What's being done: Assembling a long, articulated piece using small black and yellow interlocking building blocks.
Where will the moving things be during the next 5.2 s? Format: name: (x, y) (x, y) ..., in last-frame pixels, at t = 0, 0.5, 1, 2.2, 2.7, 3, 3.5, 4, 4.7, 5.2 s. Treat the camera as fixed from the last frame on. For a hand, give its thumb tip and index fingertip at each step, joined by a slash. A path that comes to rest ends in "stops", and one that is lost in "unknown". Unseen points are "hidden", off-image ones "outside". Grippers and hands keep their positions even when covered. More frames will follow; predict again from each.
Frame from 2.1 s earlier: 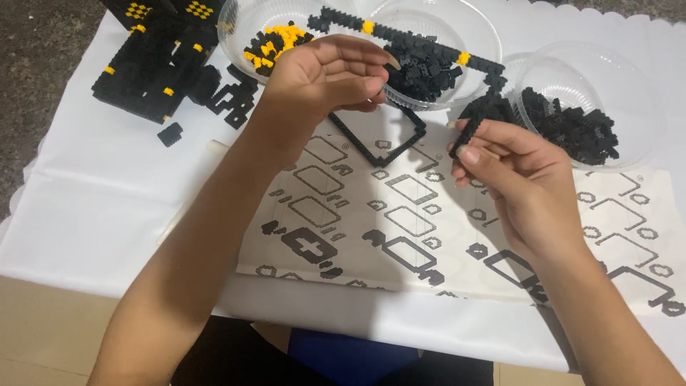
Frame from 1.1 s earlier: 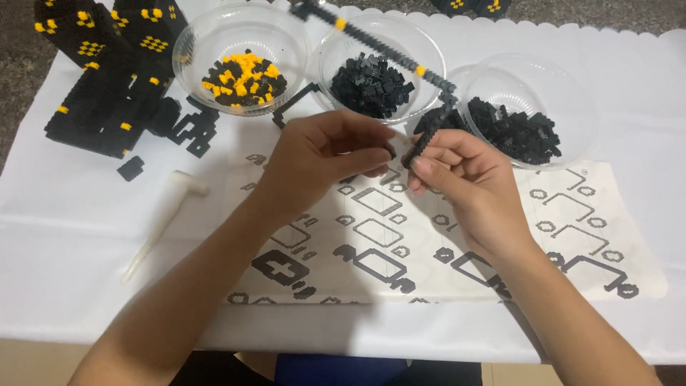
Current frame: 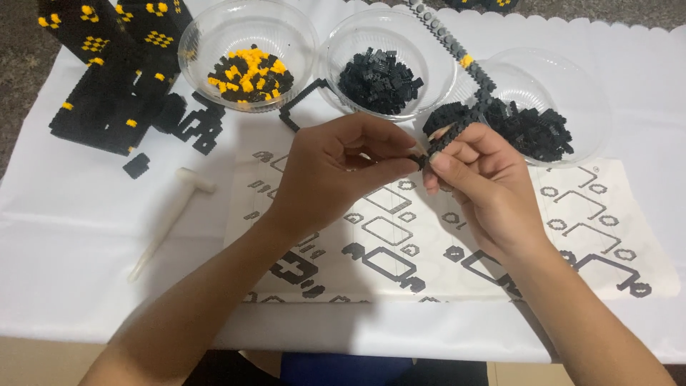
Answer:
long black and yellow block frame piece: (452, 46) (453, 45) (450, 48) (428, 58) (430, 55) (430, 66) (357, 210) (364, 206) stops
small white plastic hammer: (171, 217) (171, 217) (171, 217) (171, 217) (171, 217) (171, 217) (171, 217) (272, 244) (416, 283) (401, 284)
left hand: (412, 168)/(410, 143) (412, 170)/(410, 142) (412, 170)/(411, 145) (408, 173)/(406, 149) (411, 170)/(410, 152) (406, 171)/(406, 151) (207, 239)/(186, 212) (190, 303)/(217, 278) (345, 316)/(363, 285) (332, 317)/(355, 286)
right hand: (438, 159)/(446, 151) (438, 159)/(446, 150) (434, 161)/(443, 158) (424, 164)/(437, 161) (429, 163)/(437, 160) (439, 158)/(436, 130) (382, 211)/(368, 207) (388, 210)/(376, 193) (395, 208)/(380, 191) (394, 208)/(378, 191)

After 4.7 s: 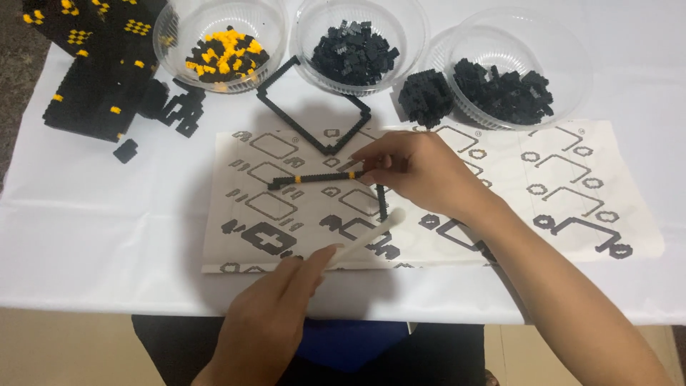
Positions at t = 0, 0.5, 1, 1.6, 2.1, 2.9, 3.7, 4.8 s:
long black and yellow block frame piece: (338, 176) (338, 176) (337, 184) (360, 117) (345, 65) (325, 41) (321, 44) (325, 63)
small white plastic hammer: (362, 239) (357, 242) (156, 176) stops
left hand: (313, 277)/(329, 248) (305, 280)/(325, 250) (140, 215)/(139, 188) (288, 90)/(311, 75) (271, 85)/(278, 92) (251, 60)/(260, 74) stops
right hand: (366, 177)/(352, 162) (365, 177)/(349, 161) (362, 192)/(348, 156) (401, 118)/(404, 76) (414, 102)/(412, 79) (390, 123)/(391, 114) (386, 124)/(384, 123) (383, 126)/(378, 125)

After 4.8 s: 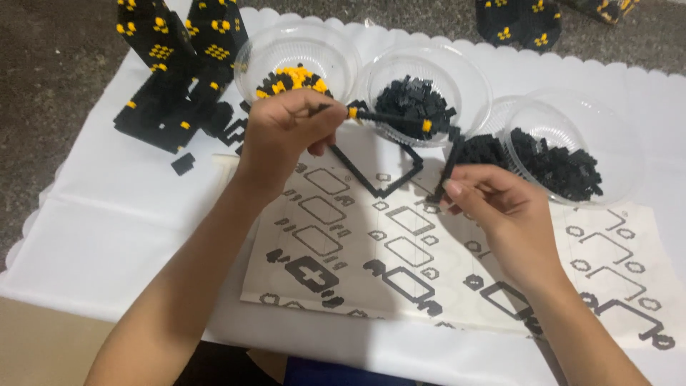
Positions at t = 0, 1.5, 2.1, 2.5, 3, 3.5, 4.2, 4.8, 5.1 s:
long black and yellow block frame piece: (408, 122) (676, 17) (645, 4) (464, 60) (500, 70) (507, 66) (475, 79) (475, 85) (471, 85)
short black building block: hidden hidden (565, 145) hidden hidden hidden (439, 179) stops
left hand: (342, 112)/(341, 123) (552, 146)/(547, 150) (552, 147)/(564, 143) (411, 164)/(421, 141) (338, 84)/(347, 64) (376, 121)/(396, 98) (432, 189)/(440, 160) (433, 192)/(437, 168) (433, 192)/(439, 168)
right hand: (451, 187)/(445, 184) (676, 112)/(651, 106) (629, 114)/(612, 112) (494, 154)/(490, 137) (490, 177)/(483, 154) (485, 176)/(477, 152) (472, 190)/(463, 156) stops

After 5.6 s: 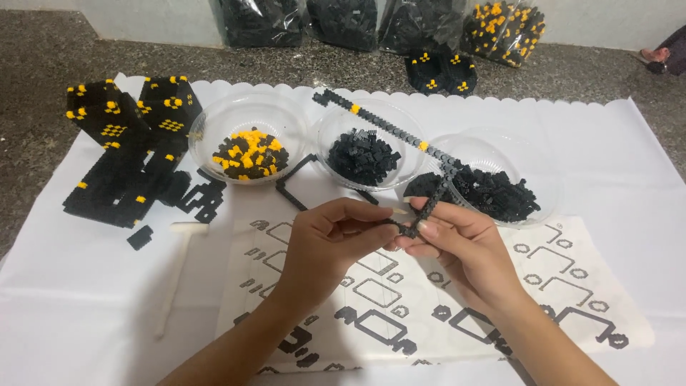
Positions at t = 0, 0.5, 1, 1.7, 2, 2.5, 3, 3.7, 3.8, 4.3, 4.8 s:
long black and yellow block frame piece: (406, 136) (402, 139) (391, 144) (311, 260) (311, 261) (312, 278) (343, 280) (353, 259) (353, 261) (354, 260) (359, 264)
small white plastic hammer: (176, 273) (176, 273) (176, 273) (176, 273) (176, 273) (167, 283) (185, 291) (348, 332) (347, 331) (358, 329) (347, 321)
short black building block: (398, 225) (399, 227) (399, 230) (351, 305) (349, 313) (343, 338) (380, 337) (384, 313) (385, 314) (392, 313) (391, 320)
left hand: (391, 236)/(391, 217) (391, 234)/(390, 220) (393, 238)/(387, 229) (353, 317)/(352, 296) (196, 304)/(179, 280) (121, 358)/(145, 297) (151, 354)/(175, 316) outside/(318, 354) outside/(318, 352) outside/(333, 352) outside/(323, 337)
right hand: (423, 227)/(408, 204) (424, 229)/(409, 206) (421, 229)/(409, 203) (370, 305)/(352, 267) (367, 311)/(357, 296) (362, 333)/(336, 317) (399, 340)/(391, 336) (399, 318)/(395, 310) (399, 317)/(395, 310) (408, 316)/(394, 303) (406, 324)/(396, 310)

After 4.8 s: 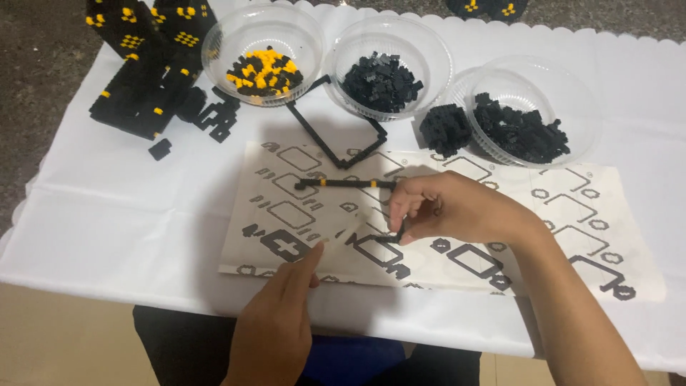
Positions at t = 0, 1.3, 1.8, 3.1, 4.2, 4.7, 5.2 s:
long black and yellow block frame piece: (361, 183) (361, 184) (363, 183) (374, 175) (438, 104) (395, 87) (450, 51)
small white plastic hammer: (343, 234) (371, 209) (371, 211) hidden (249, 217) stops
short black building block: (387, 239) (382, 242) (385, 242) (376, 128) hidden hidden (387, 147)
left hand: (296, 289)/(319, 244) (382, 246)/(387, 241) (371, 246)/(377, 250) (382, 142)/(380, 118) (413, 192)/(418, 181) (392, 165)/(393, 159) (383, 157)/(388, 136)
right hand: (401, 244)/(392, 229) (397, 243)/(397, 235) (398, 244)/(396, 238) (392, 244)/(391, 173) (458, 123)/(457, 99) (408, 162)/(409, 138) (425, 140)/(414, 132)

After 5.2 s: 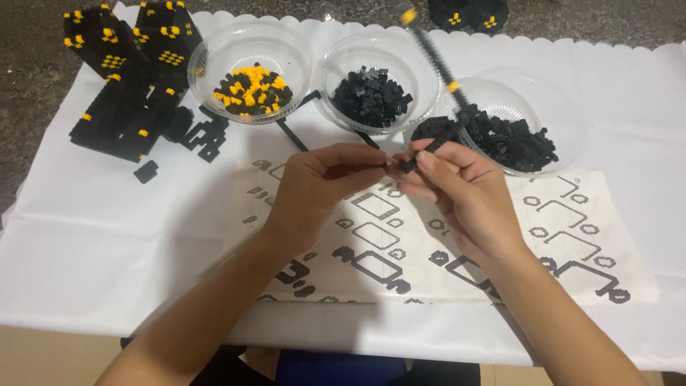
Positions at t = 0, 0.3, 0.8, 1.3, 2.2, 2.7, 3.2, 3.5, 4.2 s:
long black and yellow block frame piece: (442, 70) (439, 66) (424, 75) (432, 68) (426, 73) (422, 75) (407, 84) stops
left hand: (379, 175)/(384, 154) (385, 178)/(387, 150) (379, 172)/(371, 129) (378, 169)/(378, 150) (383, 178)/(383, 162) (379, 172)/(380, 167) (384, 180)/(388, 170) stops
right hand: (421, 157)/(408, 148) (424, 155)/(410, 146) (415, 162)/(401, 150) (423, 163)/(412, 150) (418, 166)/(414, 173) (417, 166)/(416, 178) (416, 166)/(414, 169) (416, 164)/(416, 173) (417, 162)/(405, 168)

